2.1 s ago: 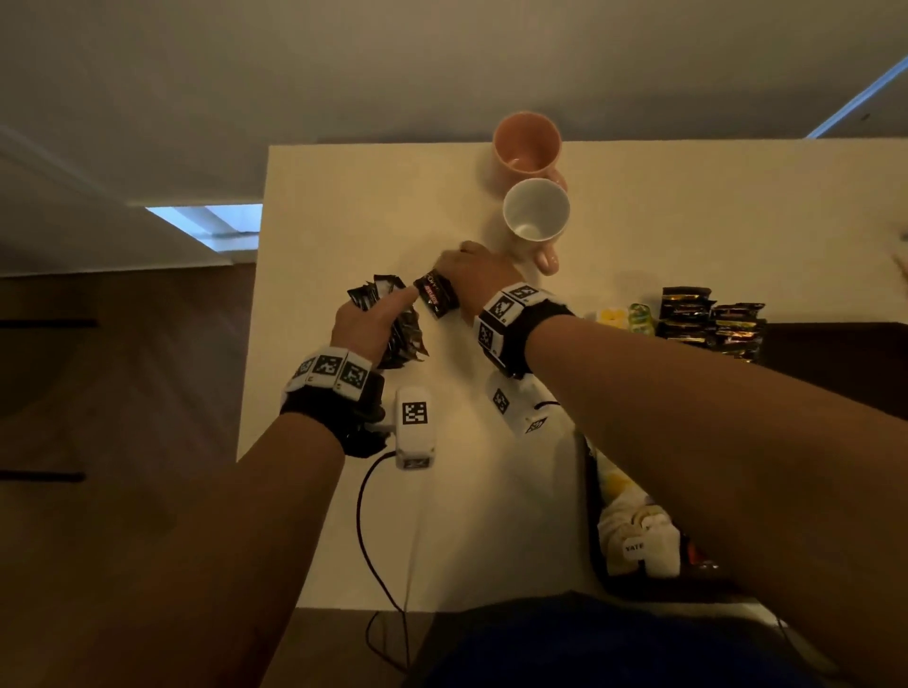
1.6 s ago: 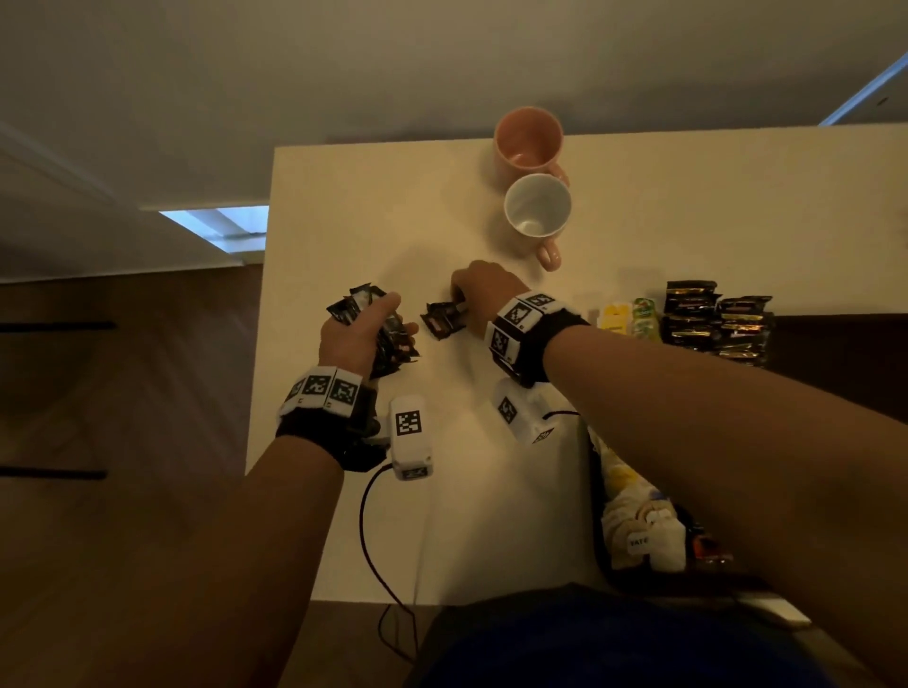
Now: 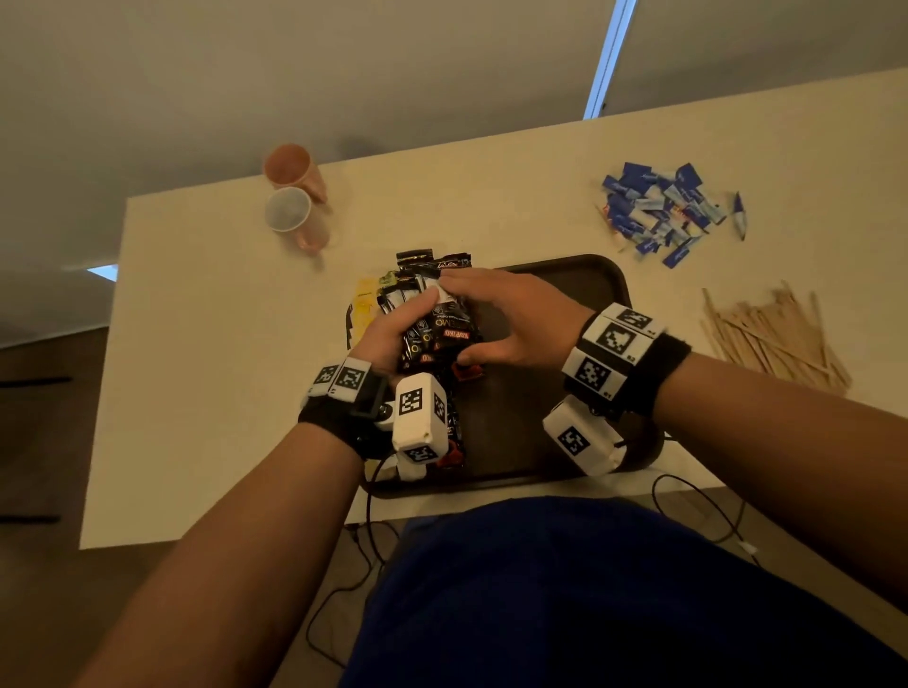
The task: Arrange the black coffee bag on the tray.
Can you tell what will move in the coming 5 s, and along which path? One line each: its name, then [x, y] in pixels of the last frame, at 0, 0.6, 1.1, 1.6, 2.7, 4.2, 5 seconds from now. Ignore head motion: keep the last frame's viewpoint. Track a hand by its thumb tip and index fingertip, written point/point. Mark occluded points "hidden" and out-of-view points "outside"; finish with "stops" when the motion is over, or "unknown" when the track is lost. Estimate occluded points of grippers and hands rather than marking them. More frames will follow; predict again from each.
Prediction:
stack of black coffee bags: [430, 321] [398, 323] [390, 330] [390, 331] [405, 355] [387, 353] [384, 359]
black coffee bag: hidden [441, 300] [470, 367] [467, 366] [462, 369] hidden hidden
black coffee bag: hidden hidden hidden hidden [423, 342] [470, 375] [466, 377]
left hand: [439, 292]/[461, 295] [403, 287]/[434, 307] [394, 295]/[416, 309] [392, 304]/[421, 320] [416, 324]/[422, 338] [397, 325]/[400, 336] [390, 331]/[394, 341]
right hand: [459, 358]/[439, 280] [470, 302]/[442, 282] [481, 358]/[476, 337] [475, 356]/[487, 352] [446, 348]/[426, 330] [480, 365]/[486, 367] [484, 379]/[486, 379]

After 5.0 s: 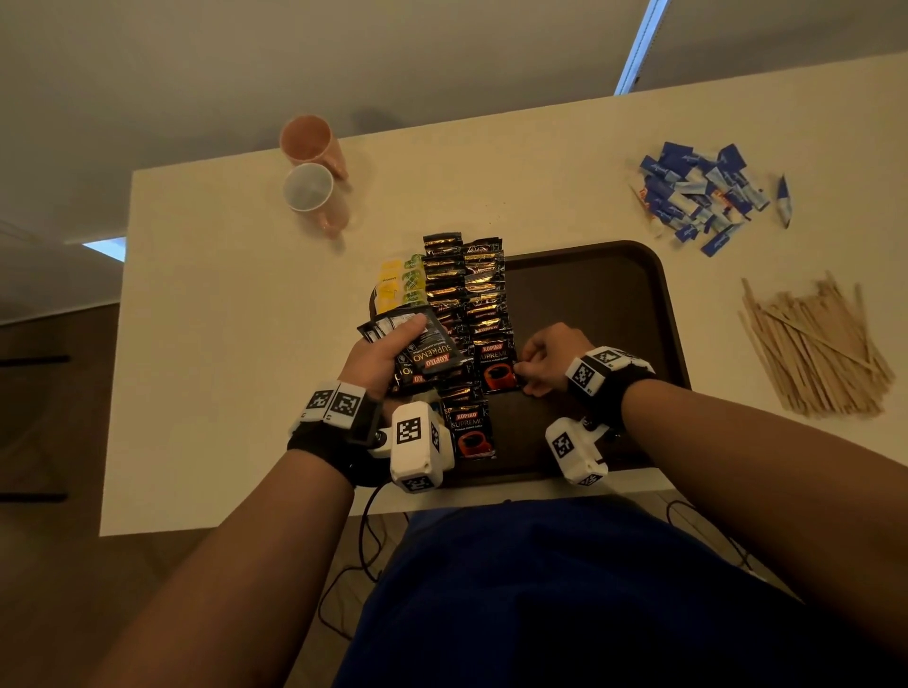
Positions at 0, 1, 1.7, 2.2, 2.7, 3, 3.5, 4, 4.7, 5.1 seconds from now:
stack of black coffee bags: [417, 349] [428, 352] [400, 343] [403, 352] [412, 355] [427, 352] [417, 351] [414, 355] stops
black coffee bag: hidden [453, 347] [518, 380] [498, 382] [498, 382] [498, 382] [498, 382] hidden hidden hidden
black coffee bag: hidden hidden hidden hidden hidden hidden [468, 323] [514, 394] [500, 382] [499, 382]
left hand: [427, 320]/[425, 329] [440, 301]/[441, 329] [406, 320]/[405, 332] [410, 330]/[403, 335] [417, 331]/[415, 336] [434, 320]/[433, 324] [427, 334]/[425, 337] [419, 340]/[418, 343] stops
right hand: [516, 369]/[518, 369] [477, 350]/[458, 337] [533, 377]/[532, 378] [514, 376]/[522, 386] [524, 359]/[529, 364] [485, 355]/[450, 320] [502, 331]/[478, 314] [532, 389]/[538, 388] [515, 373]/[529, 377] [512, 367]/[524, 374]

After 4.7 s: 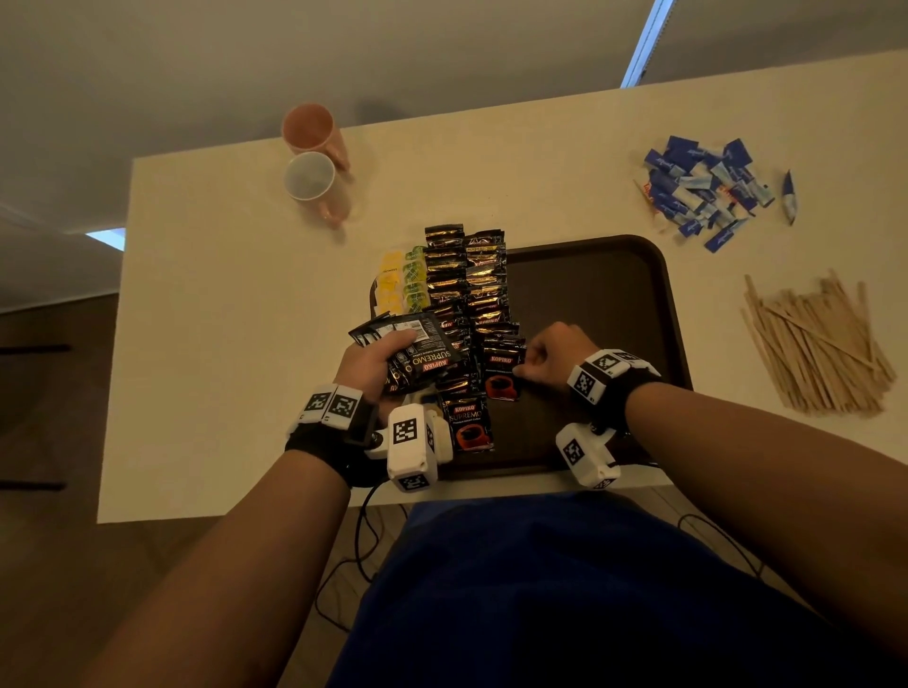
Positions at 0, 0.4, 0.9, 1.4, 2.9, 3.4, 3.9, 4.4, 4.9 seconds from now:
stack of black coffee bags: [409, 350] [410, 348] [425, 345] [435, 359] [419, 355] [436, 358] [430, 355] [425, 357] [420, 361]
black coffee bag: hidden hidden hidden [463, 345] [501, 384] [503, 386] [503, 386] hidden hidden
black coffee bag: hidden hidden hidden hidden hidden hidden [475, 334] [514, 400] [504, 396]
left hand: [414, 334]/[414, 339] [417, 332]/[415, 337] [436, 326]/[426, 328] [443, 322]/[439, 331] [437, 323]/[424, 336] [449, 323]/[442, 336] [434, 346]/[438, 352] [428, 348]/[427, 353] [422, 352]/[420, 357]
right hand: [514, 367]/[529, 371] [512, 360]/[524, 367] [530, 352]/[529, 351] [490, 339]/[464, 327] [514, 375]/[533, 382] [485, 354]/[452, 320] [496, 341]/[478, 324] [522, 391]/[536, 391] [511, 386]/[534, 397]

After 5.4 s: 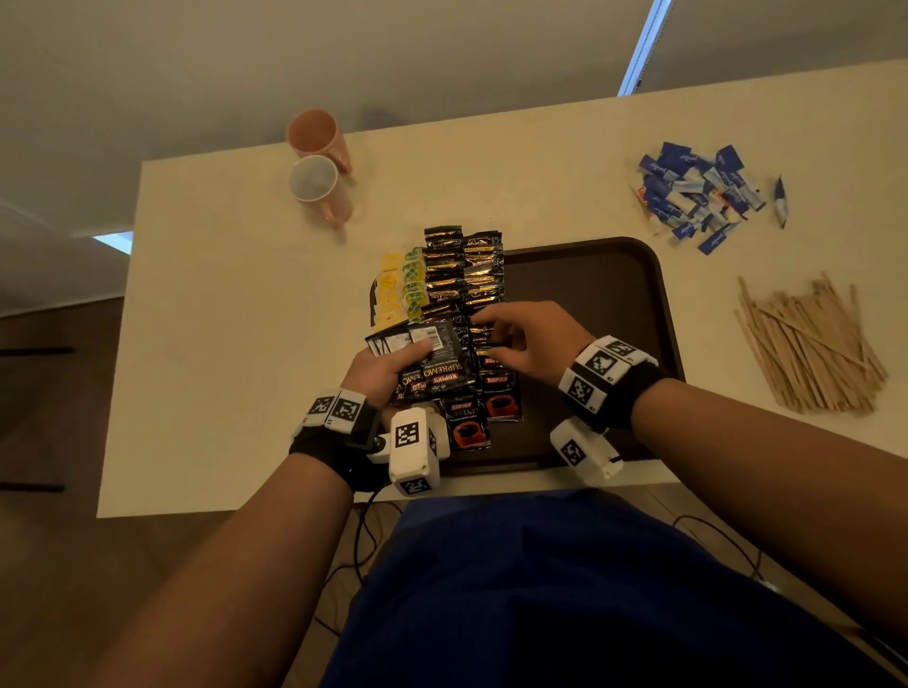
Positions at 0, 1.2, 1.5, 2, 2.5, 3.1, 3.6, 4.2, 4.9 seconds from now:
stack of black coffee bags: [423, 359] [396, 376] [390, 381] [401, 379] [405, 383] [396, 385] [398, 379] [417, 378] [388, 385]
black coffee bag: hidden hidden hidden hidden [439, 380] [513, 421] [506, 414] [500, 419] [500, 419]
left hand: [430, 343]/[424, 340] [396, 367]/[422, 366] [390, 375]/[421, 371] [406, 370]/[410, 378] [422, 358]/[428, 368] [413, 349]/[428, 373] [399, 372]/[425, 369] [423, 366]/[425, 367] [400, 360]/[412, 379]
right hand: [489, 352]/[472, 320] [519, 401]/[533, 408] [516, 399]/[530, 408] [525, 388]/[535, 397] [465, 374]/[441, 351] [521, 426]/[538, 432] [515, 422]/[534, 430] [469, 393]/[447, 351] [486, 436]/[499, 441]

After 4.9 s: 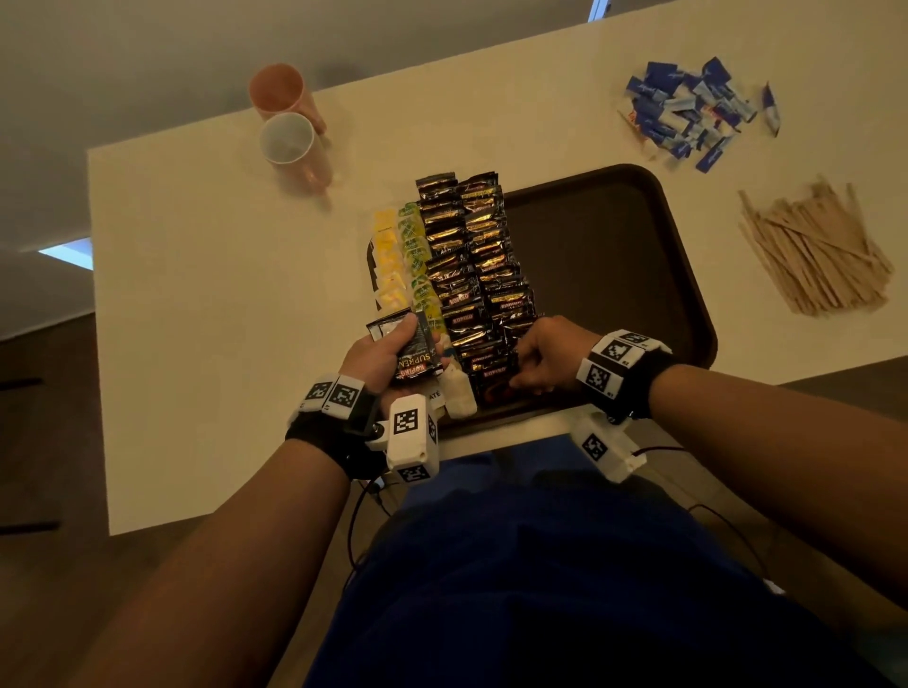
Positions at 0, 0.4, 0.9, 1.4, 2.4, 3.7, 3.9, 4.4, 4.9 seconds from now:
stack of black coffee bags: [406, 345] [400, 359] [396, 359] [411, 346] [431, 335] hidden hidden hidden hidden
black coffee bag: hidden hidden hidden hidden [528, 329] [516, 360] stops
black coffee bag: hidden hidden hidden hidden hidden [453, 336] [467, 326] [493, 387] [486, 388]
left hand: [416, 316]/[428, 337] [411, 334]/[423, 352] [407, 331]/[422, 351] [414, 336]/[420, 333] [440, 308]/[449, 323] [462, 328]/[464, 322] [454, 305]/[456, 322] [434, 325]/[436, 329] [414, 332]/[420, 336]
right hand: [514, 384]/[529, 385] [504, 375]/[516, 377] [502, 370]/[517, 371] [540, 364]/[561, 372] [540, 339]/[535, 340] [484, 339]/[459, 314] [487, 327]/[479, 317] [509, 391]/[519, 394] [490, 405]/[517, 401]

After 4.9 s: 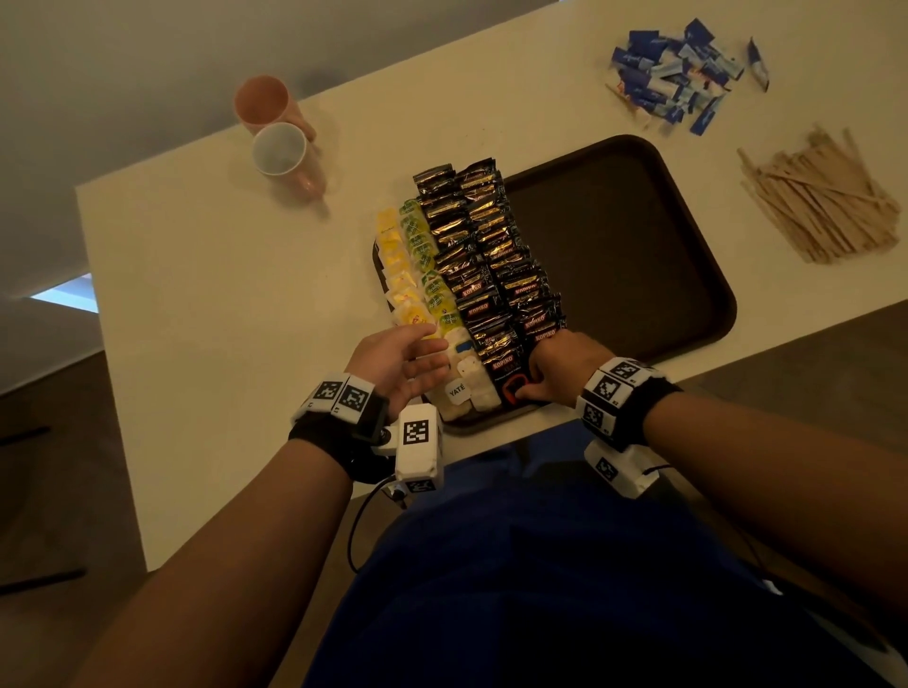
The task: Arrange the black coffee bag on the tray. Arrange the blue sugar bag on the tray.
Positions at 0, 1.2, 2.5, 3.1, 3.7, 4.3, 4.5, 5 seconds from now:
bunch of blue sugar sachets: [674, 75] [674, 75] [674, 75] [664, 53] [655, 58] [694, 11] [702, 2] [691, 2]
left hand: [434, 328]/[439, 331] [420, 322]/[423, 326] [596, 162]/[600, 166] [666, 85]/[668, 87] [638, 97]/[642, 96] outside/[674, 49] outside/[741, 19] outside
right hand: [516, 392]/[543, 385] [555, 349]/[582, 360] [673, 163]/[670, 165] [636, 83]/[650, 63] [665, 75]/[660, 80] [701, 1]/[709, 16] outside/[720, 14] [699, 4]/outside

